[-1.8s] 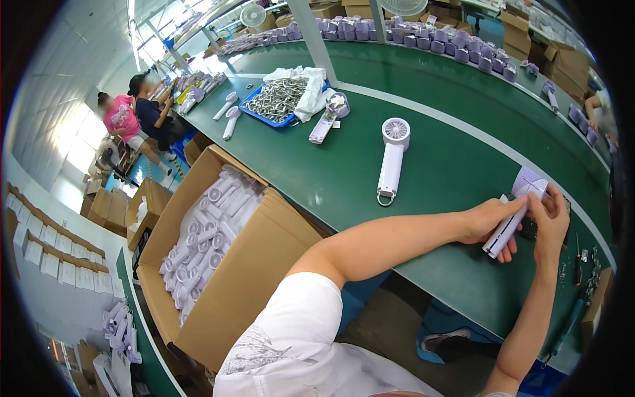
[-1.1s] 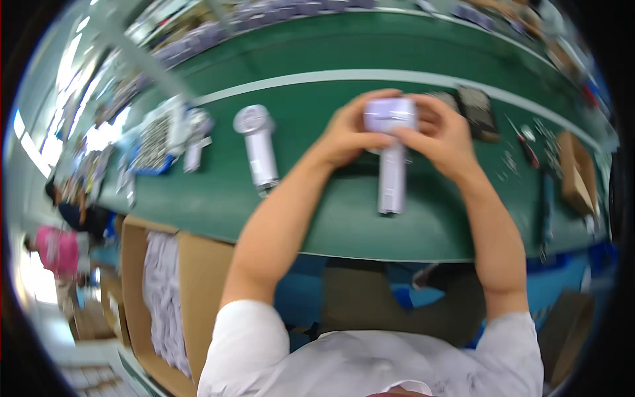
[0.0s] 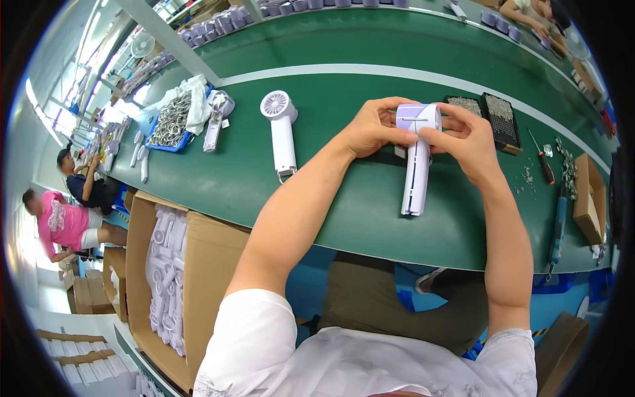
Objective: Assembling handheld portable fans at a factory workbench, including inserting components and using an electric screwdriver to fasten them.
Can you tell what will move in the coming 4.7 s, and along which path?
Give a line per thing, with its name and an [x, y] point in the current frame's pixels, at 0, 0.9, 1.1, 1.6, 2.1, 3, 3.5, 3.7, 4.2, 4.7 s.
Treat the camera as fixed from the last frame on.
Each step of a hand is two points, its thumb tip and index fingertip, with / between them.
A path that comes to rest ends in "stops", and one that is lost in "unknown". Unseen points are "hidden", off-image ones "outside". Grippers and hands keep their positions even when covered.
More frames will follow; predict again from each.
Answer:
purple fan housing with white blades: [409, 144] [402, 148] [404, 145] [403, 146] [404, 146] [402, 136] [397, 136] [397, 134] [411, 134] [417, 132]
pale lilac fan cover with grille: [422, 157] [422, 157] [435, 151] [460, 135] [420, 96] stops
blue cylindrical battery: hidden [407, 182] [409, 178] [408, 182] [407, 183] [412, 176] [411, 173] [418, 172] [443, 151] [451, 152]
left hand: [413, 140]/[421, 109] [406, 136]/[414, 104] [403, 132]/[411, 101] [400, 135]/[415, 101] [393, 139]/[421, 103] [395, 124]/[408, 92] [387, 124]/[409, 92] [386, 123]/[409, 93] [402, 130]/[412, 97] [423, 144]/[421, 95]
right hand: [426, 131]/[432, 108] [427, 130]/[432, 107] [440, 121]/[445, 99] [454, 103]/[462, 85] [404, 82]/[418, 71] [403, 161]/[421, 156] [405, 164]/[412, 158] [416, 157]/[414, 150] [423, 139]/[423, 138] [432, 141]/[436, 141]

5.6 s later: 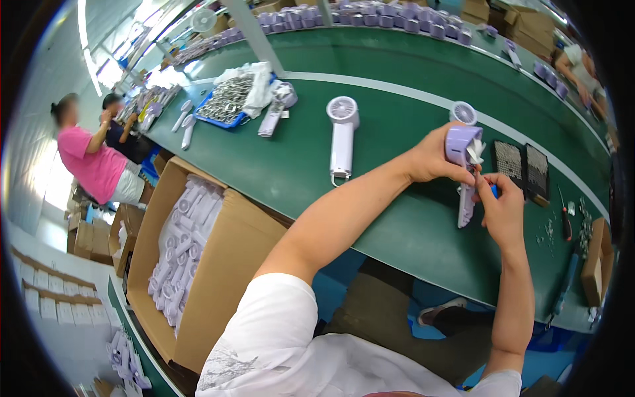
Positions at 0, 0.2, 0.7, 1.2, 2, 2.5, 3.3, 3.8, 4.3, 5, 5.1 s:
purple fan housing with white blades: [465, 171] [453, 163] [456, 166] [456, 168] [457, 171] [448, 170] [453, 191] [462, 196] [462, 195] stops
blue cylindrical battery: [494, 192] [484, 184] [492, 186] [492, 186] [498, 189] [496, 203] [493, 223] stops
left hand: [470, 183]/[477, 138] [459, 175]/[464, 132] [458, 174]/[464, 136] [456, 178]/[466, 137] [457, 175]/[466, 145] [442, 172]/[464, 130] [445, 200]/[472, 159] [455, 205]/[477, 165] [456, 211]/[478, 168] [462, 216]/[482, 171] [462, 215]/[481, 170]
right hand: [477, 176]/[477, 184] [468, 173]/[472, 175] [468, 173]/[468, 180] [467, 178]/[469, 182] [475, 177]/[474, 181] [474, 192]/[479, 193] [519, 202]/[520, 199] [517, 250]/[520, 243] [467, 221]/[471, 214] [472, 213]/[474, 217] [472, 213]/[474, 217]

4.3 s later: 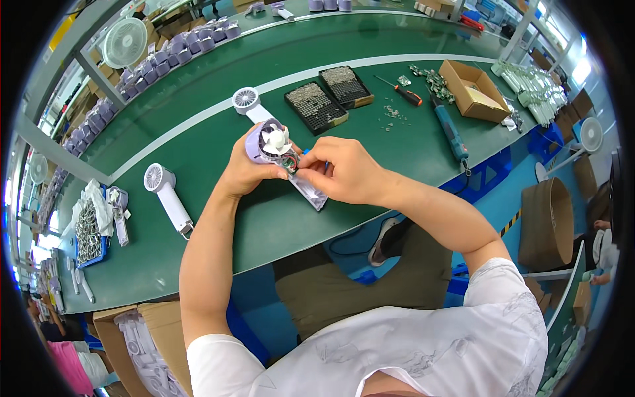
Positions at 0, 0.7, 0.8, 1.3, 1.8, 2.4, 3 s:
purple fan housing with white blades: [286, 162] [286, 157] [285, 158] [280, 156] [297, 149] [298, 147] [288, 150]
left hand: [289, 178]/[285, 130] [296, 178]/[288, 129] [296, 177]/[286, 129] [294, 175]/[283, 127] [309, 168]/[294, 123] [311, 163]/[295, 123] [300, 165]/[290, 128]
right hand: [306, 176]/[304, 168] [304, 167]/[309, 168] [303, 167]/[309, 168] [298, 167]/[303, 162] [309, 153]/[314, 153] [313, 148]/[319, 149] [299, 145]/[306, 143]

